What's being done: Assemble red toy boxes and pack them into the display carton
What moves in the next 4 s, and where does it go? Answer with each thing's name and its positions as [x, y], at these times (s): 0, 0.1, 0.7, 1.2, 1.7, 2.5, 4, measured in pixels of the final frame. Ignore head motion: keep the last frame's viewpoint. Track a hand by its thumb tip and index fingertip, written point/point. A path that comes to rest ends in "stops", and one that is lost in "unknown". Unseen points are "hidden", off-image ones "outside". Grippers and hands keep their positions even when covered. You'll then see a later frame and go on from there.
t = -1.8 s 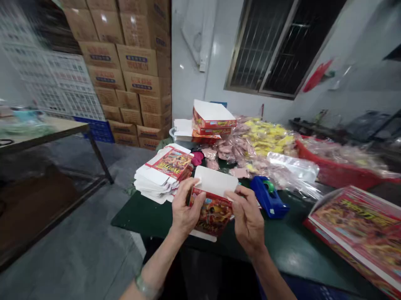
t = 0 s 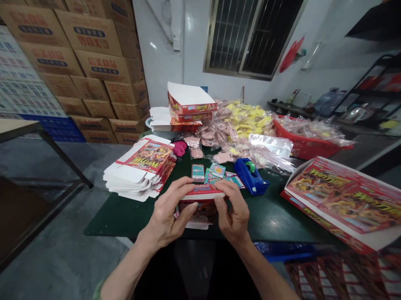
left hand: [192, 205]/[197, 187] [193, 203]/[197, 187] [191, 197]/[200, 192] [196, 207]/[202, 194] [201, 203]/[203, 195] [203, 208]/[203, 193] [200, 199]/[198, 188]
right hand: [219, 199]/[214, 188] [215, 201]/[213, 186] [218, 196]/[213, 191] [218, 203]/[218, 186] [217, 203]/[221, 188] [223, 198]/[218, 201] [265, 172]/[264, 172]

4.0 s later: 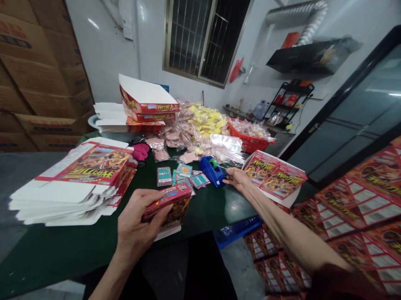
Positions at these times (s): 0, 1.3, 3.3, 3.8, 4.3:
red toy box: [169, 207] [166, 206] hidden hidden [133, 247]
yellow toy in clear bag: hidden hidden [198, 147] [200, 183] [188, 220]
right hand: [225, 167]/[224, 168] [173, 199]/[188, 177] [196, 147]/[197, 146] [208, 193]/[206, 187] [191, 214]/[195, 200]

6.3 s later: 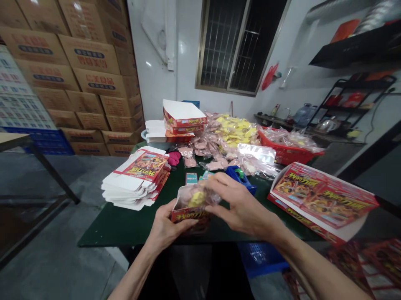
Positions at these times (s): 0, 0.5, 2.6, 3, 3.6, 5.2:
red toy box: [191, 213] [187, 213] [183, 209] [177, 210] [172, 212] [168, 214]
left hand: [197, 220]/[192, 209] [196, 222]/[189, 213] [185, 213]/[177, 207] [180, 212]/[168, 202] [173, 216]/[166, 216] [168, 217]/[162, 214]
right hand: [207, 203]/[198, 190] [198, 202]/[186, 196] unknown

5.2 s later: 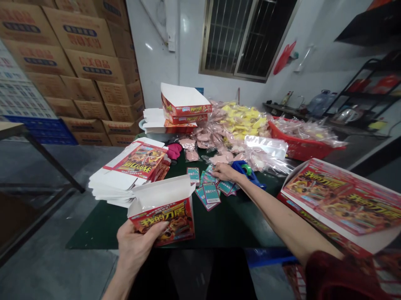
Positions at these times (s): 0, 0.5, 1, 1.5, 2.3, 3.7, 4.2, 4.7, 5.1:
red toy box: [164, 217] [169, 217] [179, 221] [172, 202] [190, 213] [183, 216] [180, 223] [182, 224] [180, 226]
orange and blue picture card: [213, 171] [213, 172] [217, 195] [223, 154] [248, 160] [180, 203] hidden hidden hidden
left hand: [164, 221]/[157, 216] [171, 221]/[163, 216] [182, 228]/[174, 210] [176, 198]/[167, 191] [193, 210]/[187, 197] [171, 218]/[167, 203] [163, 204]/[157, 189] [160, 218]/[163, 213] [167, 213]/[170, 211]
right hand: [210, 172]/[211, 170] [217, 167]/[218, 169] [235, 190]/[257, 177] [228, 156]/[234, 150] [249, 165]/[263, 154] [198, 210]/[208, 190] [210, 208]/[206, 203] [203, 223]/[199, 206] [202, 214]/[195, 207]

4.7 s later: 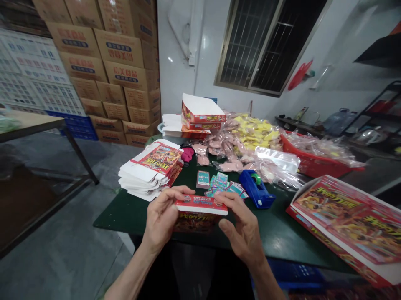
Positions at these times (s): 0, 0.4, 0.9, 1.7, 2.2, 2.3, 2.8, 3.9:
red toy box: [199, 212] [197, 215] [194, 221] [194, 203] [203, 206] [202, 205] [202, 205] [205, 207]
left hand: [182, 203]/[184, 201] [186, 202]/[188, 201] [184, 203]/[188, 205] [196, 206]/[193, 200] [200, 206]/[198, 201] [200, 206]/[198, 200] [202, 206]/[198, 199] [204, 213]/[192, 191]
right hand: [217, 215]/[213, 200] [216, 207]/[211, 200] [215, 218]/[206, 207] [238, 198]/[241, 184] [268, 184]/[268, 185] [268, 183]/[268, 184] [274, 193]/[273, 193] [215, 204]/[229, 194]

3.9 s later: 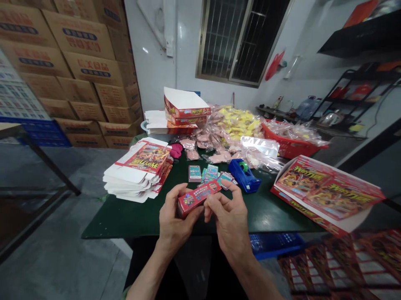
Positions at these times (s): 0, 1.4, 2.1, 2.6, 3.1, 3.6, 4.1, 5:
red toy box: [199, 198] [199, 198] [264, 213] [354, 189] [343, 198] hidden hidden hidden
red toy box: [145, 157] [145, 157] [145, 157] [145, 157] [145, 157] [145, 162] [152, 170] [189, 192]
left hand: [199, 204]/[185, 186] [195, 202]/[205, 188] [247, 205]/[253, 181] [298, 213]/[317, 202] [284, 221]/[298, 208] [149, 178]/[143, 166] [151, 177]/[130, 157] [187, 197]/[180, 187]
right hand: [208, 194]/[221, 182] [203, 196]/[217, 186] [289, 215]/[282, 196] [376, 189]/[373, 175] [345, 188]/[367, 172] [160, 147]/[158, 143] [151, 146]/[159, 149] [206, 180]/[211, 167]

